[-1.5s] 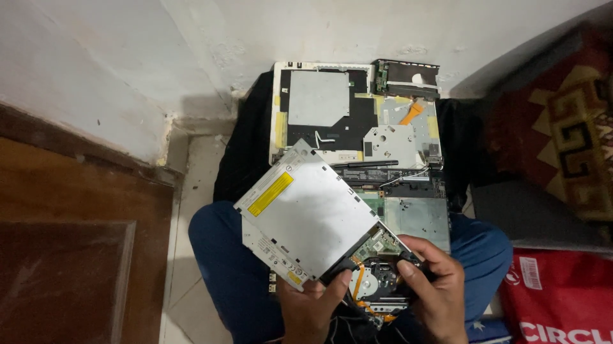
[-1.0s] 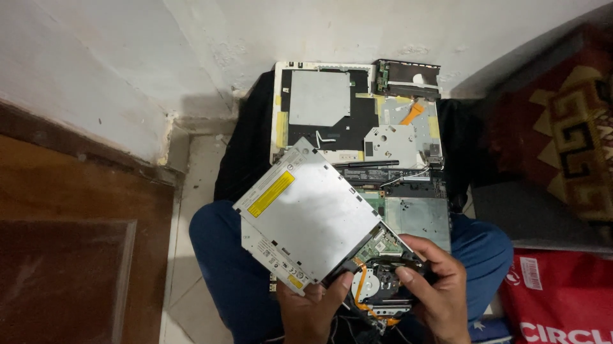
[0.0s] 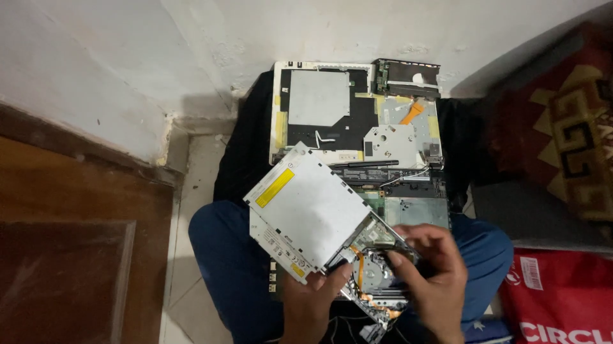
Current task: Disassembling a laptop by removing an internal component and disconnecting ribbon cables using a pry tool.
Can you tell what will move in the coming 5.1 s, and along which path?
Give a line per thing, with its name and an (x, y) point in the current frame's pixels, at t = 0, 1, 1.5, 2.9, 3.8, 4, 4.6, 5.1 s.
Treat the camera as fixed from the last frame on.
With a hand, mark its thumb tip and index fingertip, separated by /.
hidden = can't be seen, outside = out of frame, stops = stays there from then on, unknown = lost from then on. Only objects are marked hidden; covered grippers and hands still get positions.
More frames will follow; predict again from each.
silver optical disc drive: (329, 231) (321, 232) (321, 232) (339, 223) (338, 226) (338, 227) (338, 229) (338, 241)
left hand: (344, 275)/(321, 245) (346, 269)/(321, 239) (347, 269)/(318, 236) (352, 272)/(339, 253) (353, 280)/(341, 275) (354, 282)/(343, 269) (353, 287)/(340, 260) (347, 295)/(338, 259)
right hand: (392, 259)/(408, 236) (374, 268)/(379, 276) (370, 267)/(378, 268) (371, 289)/(382, 263) (374, 291)/(397, 273) (374, 293)/(397, 278) (371, 303)/(398, 289) (372, 314)/(401, 308)

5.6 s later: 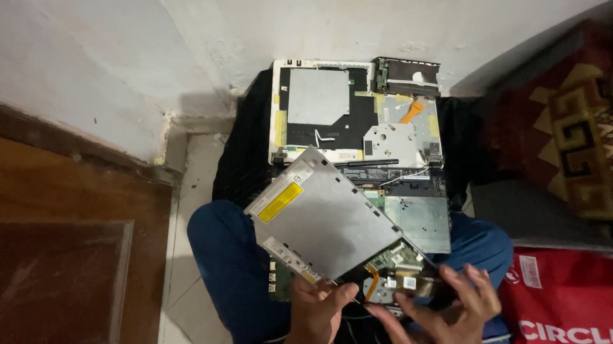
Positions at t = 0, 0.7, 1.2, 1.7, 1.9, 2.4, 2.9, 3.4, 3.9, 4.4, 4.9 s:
left hand: (347, 294)/(333, 263) (344, 278)/(331, 275) (340, 270)/(333, 260) (344, 267)/(334, 246) (351, 271)/(337, 246) (343, 265)/(329, 243) (342, 266)/(331, 243) (335, 260)/(328, 234) (343, 263)/(334, 236) (344, 265)/(332, 235) (351, 276)/(332, 243)
right hand: (369, 312)/(399, 298) (369, 295)/(382, 286) (379, 282)/(401, 262) (385, 272)/(401, 262) (389, 270)/(398, 258) (403, 259)/(409, 231) (399, 257)/(402, 227) (382, 275)/(386, 256) (377, 271)/(381, 263) (376, 272)/(378, 261) (371, 269)/(376, 263)

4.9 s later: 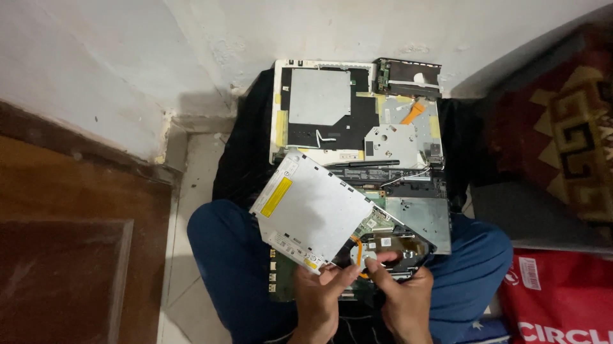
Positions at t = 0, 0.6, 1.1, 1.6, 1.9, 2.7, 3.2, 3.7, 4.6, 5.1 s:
silver optical disc drive: (335, 228) (332, 228) (331, 225) (326, 229) (328, 233) (318, 239) (314, 238) (311, 236) (315, 236) (320, 238)
left hand: (352, 274)/(332, 241) (351, 269)/(332, 242) (331, 255)/(328, 250) (323, 259)/(312, 239) (303, 250)/(294, 231) (262, 259)/(252, 251) (263, 255)/(237, 246) (332, 251)/(326, 228) (354, 244)/(341, 216) (359, 242)/(344, 216)
right hand: (371, 268)/(376, 261) (394, 251)/(390, 241) (400, 245)/(392, 245) (400, 251)/(396, 255) (408, 246)/(402, 252) (382, 232)/(390, 227) (373, 229)/(386, 217) (435, 237)/(440, 234) (471, 240)/(472, 248) (405, 168)/(407, 158)

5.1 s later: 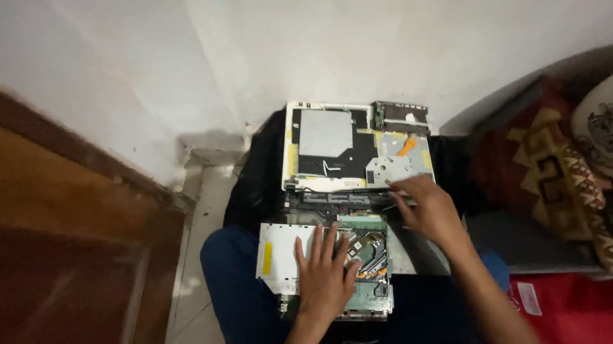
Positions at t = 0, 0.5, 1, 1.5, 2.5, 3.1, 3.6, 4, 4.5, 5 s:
small orange-handled brush: (407, 146) (394, 144) (421, 135) (456, 123) (396, 256) (363, 234) (354, 234) (377, 226) (356, 239) (369, 248)
left hand: (358, 261)/(344, 237) (358, 259)/(343, 236) (356, 259)/(341, 237) (356, 264)/(355, 247) (343, 262)/(334, 231) (346, 267)/(331, 234) stops
right hand: (397, 193)/(399, 185) (397, 147)/(410, 151) (400, 136)/(415, 143) (451, 128)/(453, 125) (399, 263)/(402, 254) (362, 237)/(366, 232) (356, 235)/(356, 233) (377, 226)/(379, 224) (361, 239)/(360, 234) (375, 243)/(374, 238)

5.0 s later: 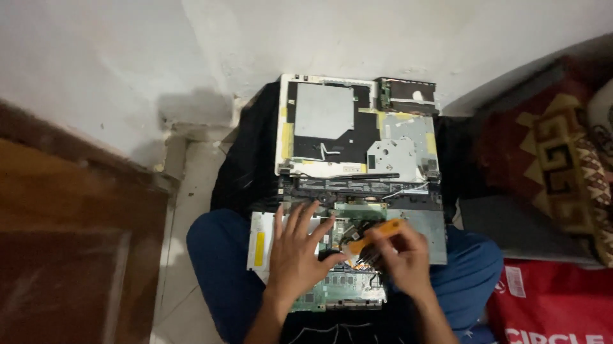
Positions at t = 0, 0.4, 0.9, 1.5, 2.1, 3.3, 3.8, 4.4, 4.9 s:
small orange-handled brush: (373, 237) (385, 245) (392, 260) (405, 261) (413, 224) (362, 226) (359, 240) (363, 243) (373, 218)
left hand: (348, 258)/(333, 219) (348, 255)/(332, 221) (348, 255)/(328, 224) (350, 255)/(330, 224) (349, 253)/(328, 224) (343, 281)/(333, 219) stops
right hand: (379, 232)/(378, 227) (386, 245)/(386, 241) (395, 262)/(393, 255) (407, 264)/(402, 258) (411, 225)/(413, 217) (360, 227)/(359, 218) (354, 247)/(351, 237) (365, 241)/(362, 233) (369, 219)/(368, 210)

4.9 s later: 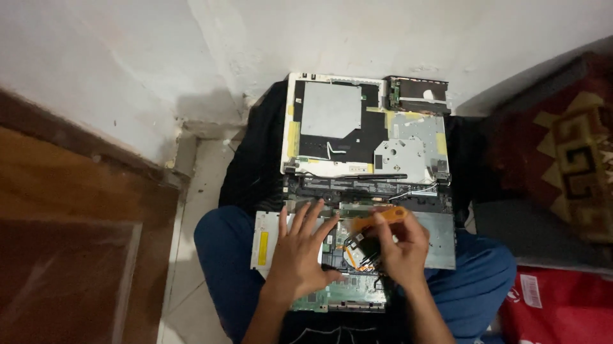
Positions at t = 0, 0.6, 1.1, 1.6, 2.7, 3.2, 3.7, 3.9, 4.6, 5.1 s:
small orange-handled brush: (377, 219) (399, 222) (416, 236) (410, 252) (421, 244) (423, 218) (399, 216) (376, 220) (371, 232) (367, 247)
right hand: (373, 220)/(373, 210) (406, 220)/(408, 216) (425, 233)/(425, 229) (415, 253)/(413, 245) (422, 245)/(422, 237) (418, 218)/(421, 213) (396, 216)/(398, 212) (382, 220)/(380, 213) (366, 237)/(363, 230) (363, 252)/(361, 243)

